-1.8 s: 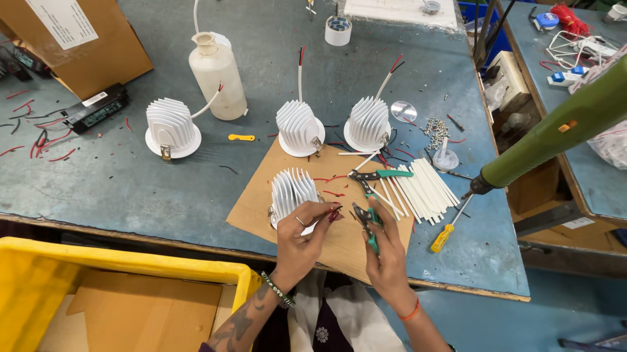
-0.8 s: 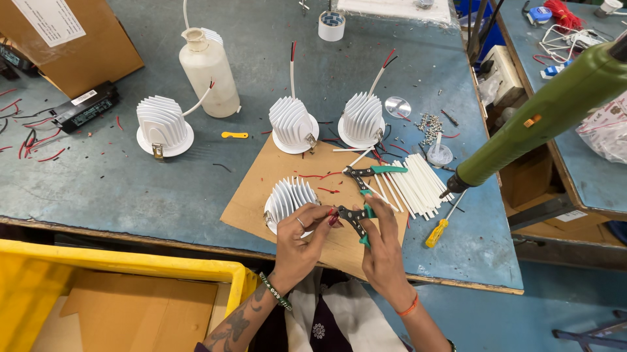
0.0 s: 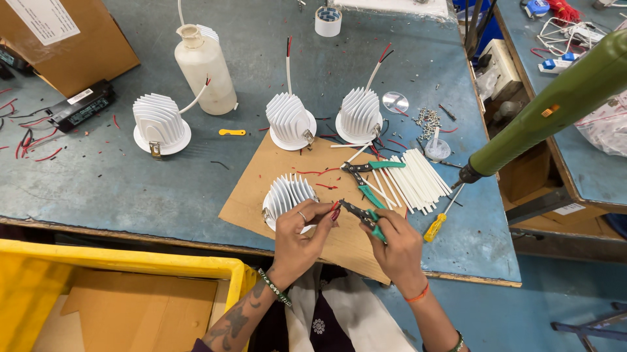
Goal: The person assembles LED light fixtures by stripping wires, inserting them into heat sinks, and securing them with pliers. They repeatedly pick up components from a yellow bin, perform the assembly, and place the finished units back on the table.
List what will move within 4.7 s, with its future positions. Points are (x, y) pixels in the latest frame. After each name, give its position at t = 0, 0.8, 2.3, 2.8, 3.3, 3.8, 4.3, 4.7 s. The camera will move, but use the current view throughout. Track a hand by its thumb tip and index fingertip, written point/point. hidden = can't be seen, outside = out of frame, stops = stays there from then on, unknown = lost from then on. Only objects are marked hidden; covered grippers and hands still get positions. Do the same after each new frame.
green-handled wire stripper: (365, 218) (392, 181) (366, 231) (370, 233) (367, 230) (365, 230) (367, 235) (370, 228)
left hand: (332, 215)/(335, 209) (339, 226)/(345, 219) (334, 228)/(340, 217) (335, 229)/(339, 217) (335, 230)/(338, 219) (334, 229)/(337, 218) (335, 229)/(337, 220) (331, 223)/(339, 211)
right hand: (362, 226)/(376, 221) (392, 190)/(388, 199) (380, 250)/(372, 228) (357, 248)/(385, 244) (379, 246)/(377, 233) (369, 243)/(373, 233) (355, 247)/(379, 242) (367, 233)/(375, 232)

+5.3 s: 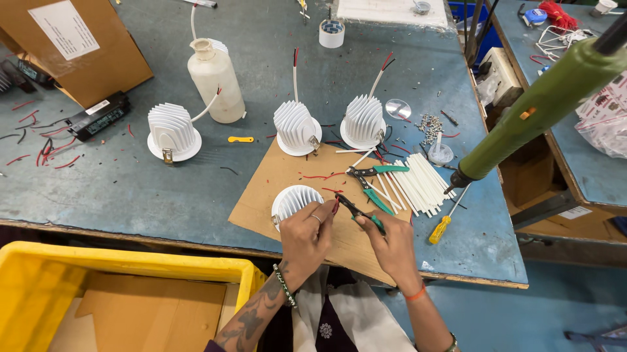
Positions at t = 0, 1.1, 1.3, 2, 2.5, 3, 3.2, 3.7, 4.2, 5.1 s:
white finned LED light fixture: (296, 205) (309, 213) (312, 209) (137, 182) (80, 165) (94, 173) stops
green-handled wire stripper: (362, 214) (369, 204) (373, 199) (372, 197) (370, 199) (366, 203) (354, 205) (280, 187) (290, 183) (275, 177)
green-handled wire cutter: (370, 176) (370, 176) (370, 176) (370, 176) (370, 176) (370, 176) (370, 176) (370, 176) (370, 176) (383, 175)
left hand: (328, 212)/(333, 202) (338, 262)/(323, 188) (331, 240)/(309, 183) (154, 175)/(108, 153) (101, 156)/(43, 142) (41, 126)/outside outside (274, 175)/(267, 165) (287, 199)/(290, 181) (277, 205)/(267, 190)
right hand: (361, 221)/(366, 224) (368, 211)/(362, 218) (368, 207)/(362, 214) (365, 207)/(364, 209) (358, 202)/(358, 208) (357, 214)/(360, 217) (347, 216)/(351, 216) (278, 188)/(276, 196) (385, 205)/(390, 176) (396, 190)/(407, 186)

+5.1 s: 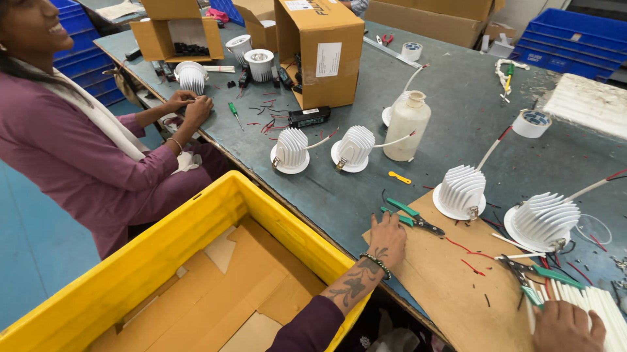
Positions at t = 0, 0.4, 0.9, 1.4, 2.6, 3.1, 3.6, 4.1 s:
green-handled wire cutter: (529, 276) (569, 275) (553, 265) (520, 266) (422, 193) (429, 197) stops
white sleeve tube: hidden hidden hidden hidden (470, 228) (502, 232) (544, 252) (544, 252)
white sleeve tube: hidden (509, 296) (509, 296) (509, 296) (509, 296) (509, 296) (509, 296) (542, 294)
left hand: (399, 243)/(396, 226) (401, 245)/(404, 226) (469, 300)/(477, 285) (475, 269)/(486, 274) (406, 206)/(411, 217) (412, 209)/(419, 221) stops
right hand: (535, 304)/(554, 307) (596, 298)/(604, 294) (586, 310)/(552, 301) (540, 313)/(509, 305) (407, 259)/(409, 240) (417, 282)/(420, 256) (500, 295)/(508, 291) (536, 320)/(541, 324)

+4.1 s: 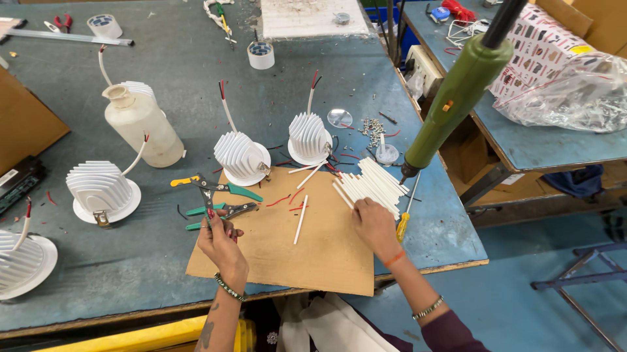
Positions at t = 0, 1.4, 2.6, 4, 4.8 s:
green-handled wire cutter: (215, 191) (219, 189) (338, 238) (346, 222) (339, 234)
yellow-handled screwdriver: (404, 221) (363, 206) (366, 214) stops
white sleeve tube: (301, 219) (301, 219) (301, 219) (281, 218) (329, 186)
left hand: (212, 212)/(226, 214) (219, 211)/(231, 214) (293, 223)/(302, 230) (301, 226)/(289, 214) (321, 198)/(318, 197)
right hand: (354, 212)/(358, 211) (357, 208)/(371, 191) (334, 248)/(320, 264) (335, 229)/(333, 228) (329, 236)/(330, 237)

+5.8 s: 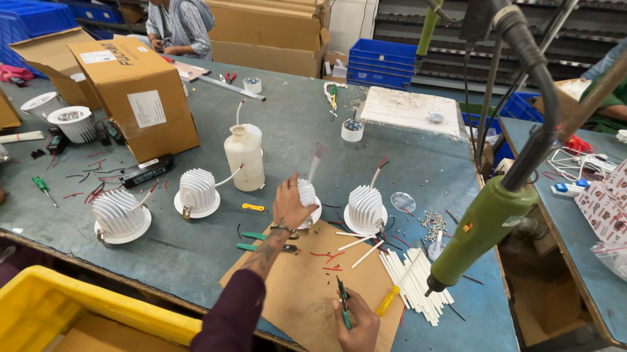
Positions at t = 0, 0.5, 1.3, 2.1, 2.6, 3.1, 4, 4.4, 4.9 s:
white finned LED light fixture: (305, 202) (292, 287) (272, 291) (271, 293) (277, 287) (277, 284) (278, 279) stops
green-handled wire cutter: (344, 302) (353, 298) (354, 305) (376, 314) (388, 299) (380, 296) (361, 302) (356, 303) (355, 301)
left hand: (316, 207)/(298, 172) (300, 306)/(308, 245) (338, 286)/(340, 264) (335, 294)/(339, 285) (337, 297)/(336, 290) (331, 291)/(335, 286) (323, 286)/(328, 280) stops
right hand: (336, 302)/(341, 302) (343, 299)/(345, 292) (341, 308)/(351, 303) (363, 307)/(361, 306) (354, 296)/(356, 285) (357, 299)/(360, 291) (347, 313)/(362, 301) (345, 311)/(359, 301) (345, 305)/(363, 309)

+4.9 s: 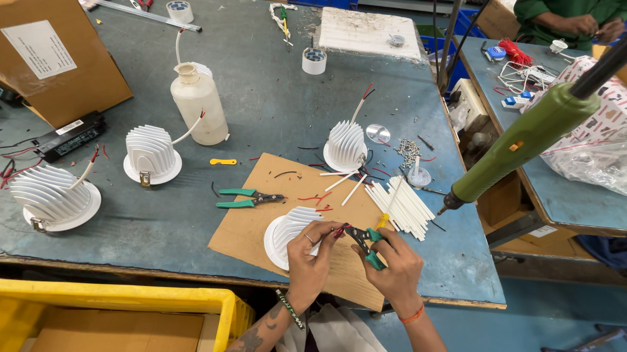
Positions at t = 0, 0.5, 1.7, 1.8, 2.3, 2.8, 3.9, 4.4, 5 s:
green-handled wire cutter: (365, 242) (367, 246) (393, 247) (377, 246) (367, 246) (364, 244) (363, 249) (358, 245) (356, 240)
right hand: (355, 248)/(374, 249) (353, 254)/(372, 254) (379, 249)/(385, 244) (366, 258)/(378, 249) (356, 258)/(373, 254) (355, 251)/(377, 253) (352, 254)/(369, 261) (354, 254)/(351, 264) (354, 249)/(347, 257)

